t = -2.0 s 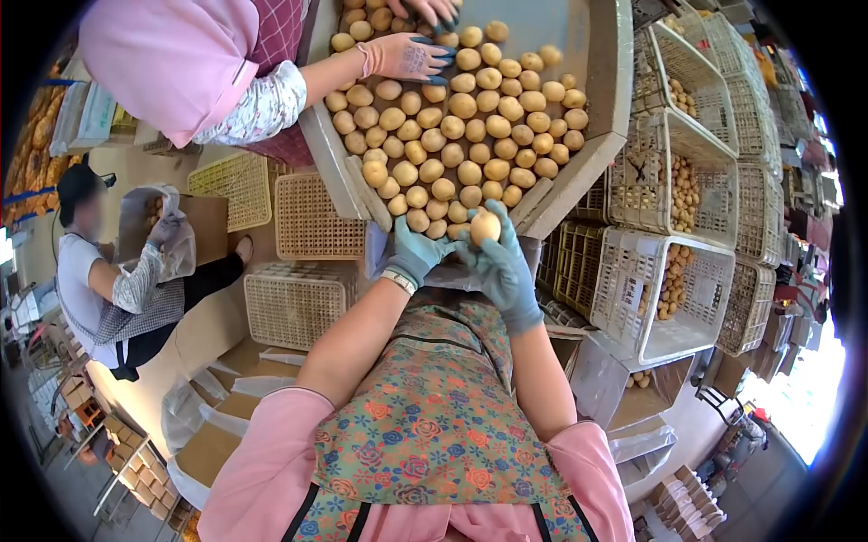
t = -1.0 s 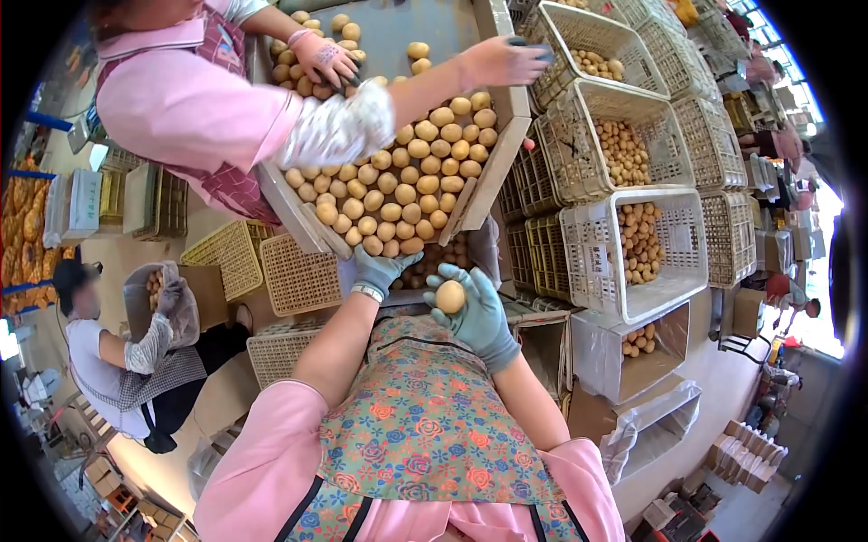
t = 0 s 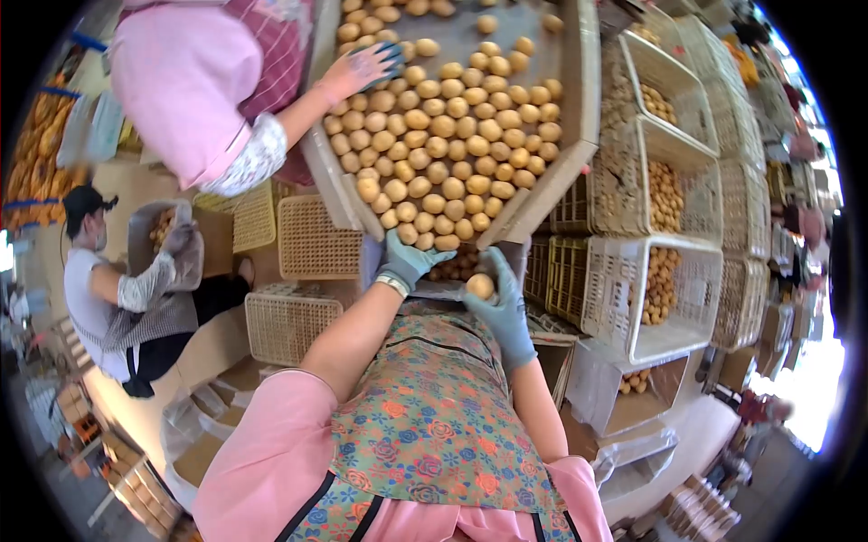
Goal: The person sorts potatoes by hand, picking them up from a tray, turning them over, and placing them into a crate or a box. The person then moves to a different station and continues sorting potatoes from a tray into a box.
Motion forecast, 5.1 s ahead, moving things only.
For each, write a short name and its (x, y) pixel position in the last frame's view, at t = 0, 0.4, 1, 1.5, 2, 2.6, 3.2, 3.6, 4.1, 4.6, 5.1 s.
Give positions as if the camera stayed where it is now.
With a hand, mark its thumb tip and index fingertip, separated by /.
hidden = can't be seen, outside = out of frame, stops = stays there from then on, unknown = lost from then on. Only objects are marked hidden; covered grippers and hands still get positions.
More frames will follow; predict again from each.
oval yellow-brown potato: hidden hidden hidden hidden hidden hidden (444, 247) (446, 246) (449, 253) (451, 261) (453, 266)
left hand: (402, 216)/(421, 206) (393, 227)/(421, 215) (393, 227)/(414, 216) (391, 223)/(423, 217) (398, 227)/(420, 218) (394, 229)/(424, 223) (391, 229)/(430, 225) (396, 228)/(432, 228) (400, 230)/(435, 235) (400, 222)/(437, 222) (402, 224)/(435, 220)
right hand: (471, 300)/(494, 259) (427, 272)/(426, 255) (463, 192)/(476, 170) (480, 233)/(477, 219) (509, 230)/(505, 211) (427, 221)/(435, 198) (464, 232)/(436, 231) (466, 229)/(435, 236) (449, 253)/(444, 240) (467, 247)/(446, 243) (472, 244)/(449, 246)

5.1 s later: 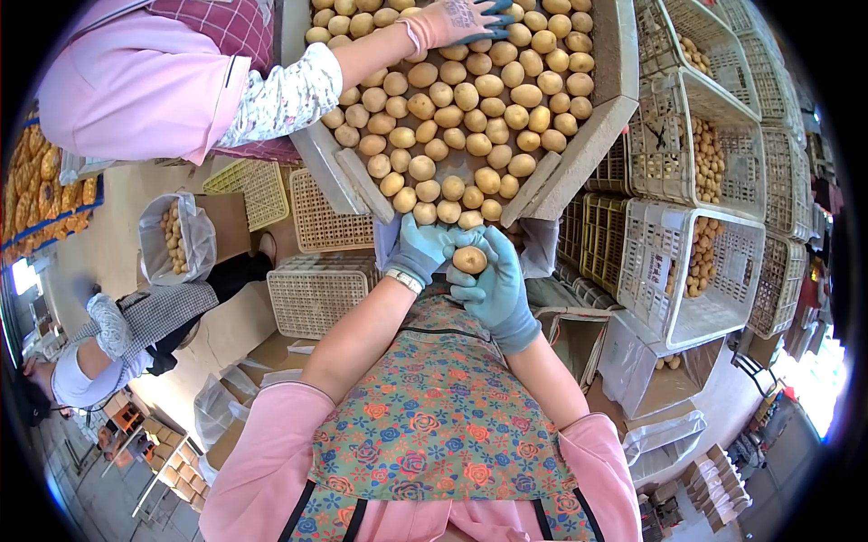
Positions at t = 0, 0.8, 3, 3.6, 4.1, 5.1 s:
left hand: (413, 202)/(450, 196) (416, 201)/(462, 197) (400, 210)/(423, 193) (399, 204)/(432, 188) (411, 209)/(434, 192) (436, 209)/(441, 194)
right hand: (491, 231)/(463, 236) (441, 281)/(464, 222) (413, 224)/(401, 197) (469, 204)/(472, 180) (449, 177)/(448, 146) (529, 244)/(483, 228)

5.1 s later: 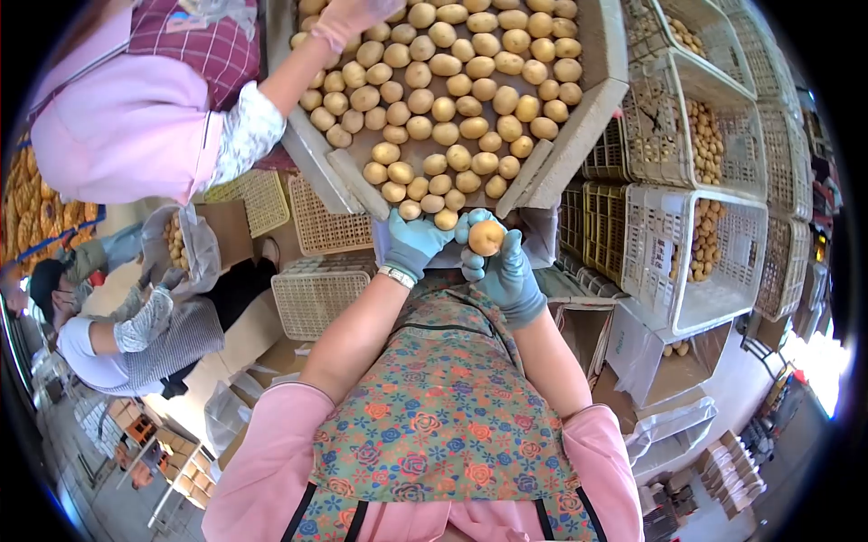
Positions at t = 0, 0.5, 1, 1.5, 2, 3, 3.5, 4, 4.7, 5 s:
round golden potato: (486, 237) (503, 288) hidden hidden hidden hidden hidden hidden hidden hidden
tan potato: hidden hidden hidden hidden hidden hidden (455, 213) (471, 242) (461, 233) (474, 236)
left hand: (429, 203)/(434, 188) (417, 178)/(452, 162) (431, 198)/(438, 169) (433, 211)/(433, 191) (401, 201)/(431, 183) (439, 218)/(441, 200) (396, 201)/(430, 193) (453, 238)/(446, 235) (462, 235)/(445, 210) (462, 238)/(447, 215)
right hand: (522, 232)/(475, 218) (507, 273)/(489, 279) (710, 139)/(695, 121) (386, 190)/(368, 164) (397, 185)/(417, 139) (404, 162)/(399, 144) (477, 215)/(453, 191) (487, 227)/(447, 214) (477, 220)/(443, 210) (492, 227)/(461, 215)

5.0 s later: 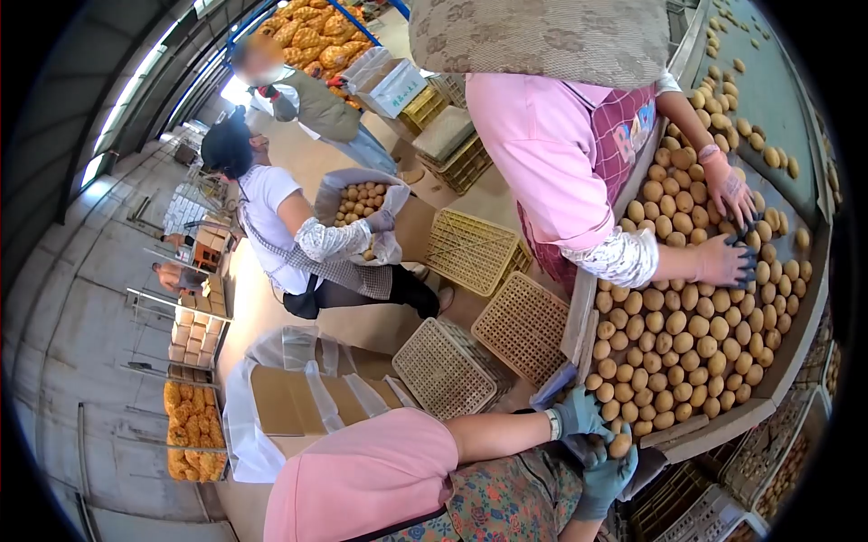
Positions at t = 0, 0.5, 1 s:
tan potato: (620, 444) outside hidden
left hand: (603, 436)/(607, 412) (605, 413)/(628, 386) (599, 377)/(615, 388)
right hand: (635, 448)/(625, 425) outside (613, 408)/(626, 392)

